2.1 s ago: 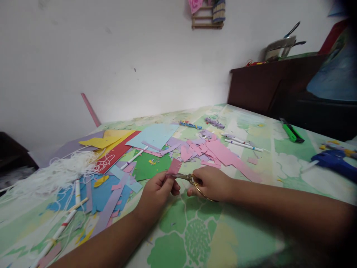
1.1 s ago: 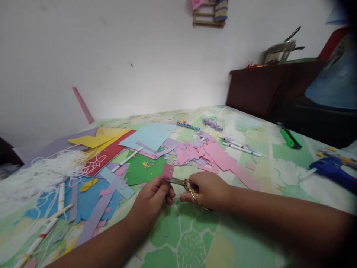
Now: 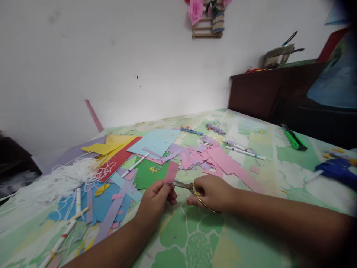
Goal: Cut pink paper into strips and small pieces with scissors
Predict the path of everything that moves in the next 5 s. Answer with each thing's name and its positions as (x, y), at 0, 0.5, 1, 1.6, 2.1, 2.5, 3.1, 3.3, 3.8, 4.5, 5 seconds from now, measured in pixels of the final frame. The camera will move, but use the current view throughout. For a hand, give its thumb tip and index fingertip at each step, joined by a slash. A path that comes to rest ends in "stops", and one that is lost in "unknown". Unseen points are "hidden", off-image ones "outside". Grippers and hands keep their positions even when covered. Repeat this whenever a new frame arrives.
small fringed pink paper strip: (171, 173) (179, 177) (180, 178) (179, 179) (178, 178) (173, 177) (178, 181) (177, 178) (176, 181) stops
left hand: (172, 183)/(174, 192) (177, 186)/(180, 198) (177, 189)/(181, 201) (177, 192)/(182, 204) (177, 192)/(181, 205) (173, 190)/(177, 200) (175, 191)/(180, 204) (176, 192)/(180, 204) (177, 192)/(181, 203) (175, 192)/(178, 207) (177, 193)/(180, 206)
right hand: (189, 203)/(200, 196) (192, 207)/(202, 198) (192, 205)/(203, 198) (192, 207)/(202, 199) (192, 206)/(203, 199) (193, 207)/(203, 198) (193, 207)/(203, 198) (193, 207)/(204, 198) (192, 206)/(203, 198) (192, 212)/(202, 200) (192, 208)/(202, 199)

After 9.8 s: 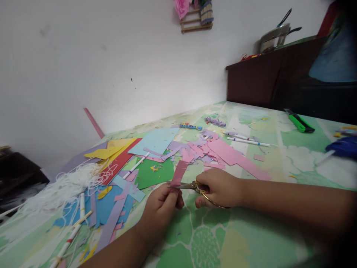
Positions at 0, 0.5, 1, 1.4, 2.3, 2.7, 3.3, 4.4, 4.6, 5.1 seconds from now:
small fringed pink paper strip: (179, 173) (180, 173) (175, 171) (175, 175) (176, 166) (176, 165) (176, 166) (178, 168) (175, 166) (175, 164)
left hand: (177, 189)/(182, 204) (177, 190)/(182, 205) (175, 186)/(181, 200) (178, 186)/(182, 196) (176, 185)/(181, 194) (176, 185)/(180, 194) (175, 185)/(179, 192) (176, 186)/(180, 197) (177, 187)/(182, 192) (175, 184)/(181, 194)
right hand: (195, 207)/(205, 194) (195, 208)/(206, 193) (194, 204)/(205, 193) (193, 203)/(205, 192) stops

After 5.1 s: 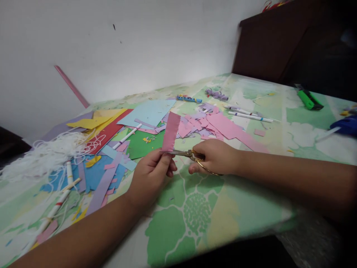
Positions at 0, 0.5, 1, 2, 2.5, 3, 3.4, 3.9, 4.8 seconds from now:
gold-handled scissors: (190, 154) (189, 153) (189, 154) (200, 133) (200, 123) (235, 99) (229, 116) (234, 108) (188, 148)
small fringed pink paper strip: (171, 132) (164, 134) (162, 138) (183, 161) (184, 138) hidden hidden hidden hidden
large notched pink paper sheet: (228, 127) (228, 127) (228, 127) (228, 127) (228, 127) (228, 127) (225, 127) (232, 126) (174, 202)
left hand: (170, 154)/(175, 164) (169, 155)/(174, 164) (170, 156)/(173, 163) (173, 163)/(173, 170) (175, 153)/(174, 162) (196, 176)/(190, 176) (197, 175)/(191, 176) (192, 172)/(189, 176) unknown
right hand: (188, 171)/(201, 163) (187, 173)/(201, 162) (187, 173)/(200, 161) (189, 155)/(191, 151) (196, 135)/(198, 133) (224, 113)/(237, 115) (231, 127)/(235, 126) (233, 118)/(235, 118) (178, 156)/(184, 152)

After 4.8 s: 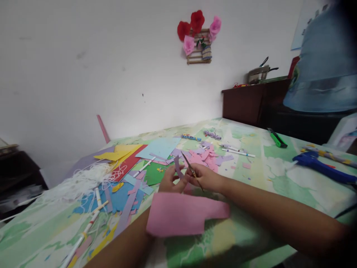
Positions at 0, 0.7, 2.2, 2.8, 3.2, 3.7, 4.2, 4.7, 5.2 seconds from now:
gold-handled scissors: (192, 171) (183, 214) (195, 166) (194, 165) (192, 152) (205, 148) (199, 156) (195, 163) (194, 165)
small fringed pink paper strip: hidden (176, 186) (176, 175) (177, 170) stops
large notched pink paper sheet: (184, 214) hidden outside (158, 216) (170, 150) (188, 152) (167, 145) (164, 153) (166, 153)
narrow lavender paper strip: hidden (162, 167) (172, 182) stops
right hand: (187, 177)/(190, 175) (189, 236)/(186, 209) (191, 169)/(196, 178) (187, 172)/(194, 174) (183, 161)/(181, 163) (194, 155)/(189, 151) (191, 160)/(202, 165) (190, 169)/(204, 171) (190, 173)/(204, 173)

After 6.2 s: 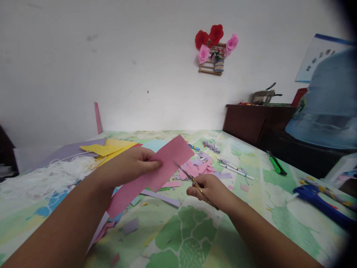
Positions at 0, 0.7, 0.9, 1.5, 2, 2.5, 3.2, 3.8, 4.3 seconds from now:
gold-handled scissors: (194, 181) (193, 179) (186, 187) (186, 186) (189, 184) (188, 185) (187, 188) (186, 186) (184, 186)
large notched pink paper sheet: (161, 167) (160, 145) (166, 148) (174, 151) (176, 152) (178, 163) (173, 157) (175, 150) (178, 148)
left hand: (159, 164)/(154, 174) (161, 143)/(163, 149) (166, 147)/(166, 150) (174, 154)/(175, 156) (184, 167)/(182, 166) (182, 168)/(180, 173) (184, 169)/(183, 169) (183, 165)/(183, 167) (182, 162)/(181, 170)
right hand: (187, 190)/(200, 195) (187, 183)/(191, 190) (179, 194)/(186, 197) (178, 191)/(184, 196) (181, 186)/(185, 192) (181, 188)/(185, 195) (179, 190)/(183, 198) (177, 188)/(184, 198) (175, 188)/(178, 195)

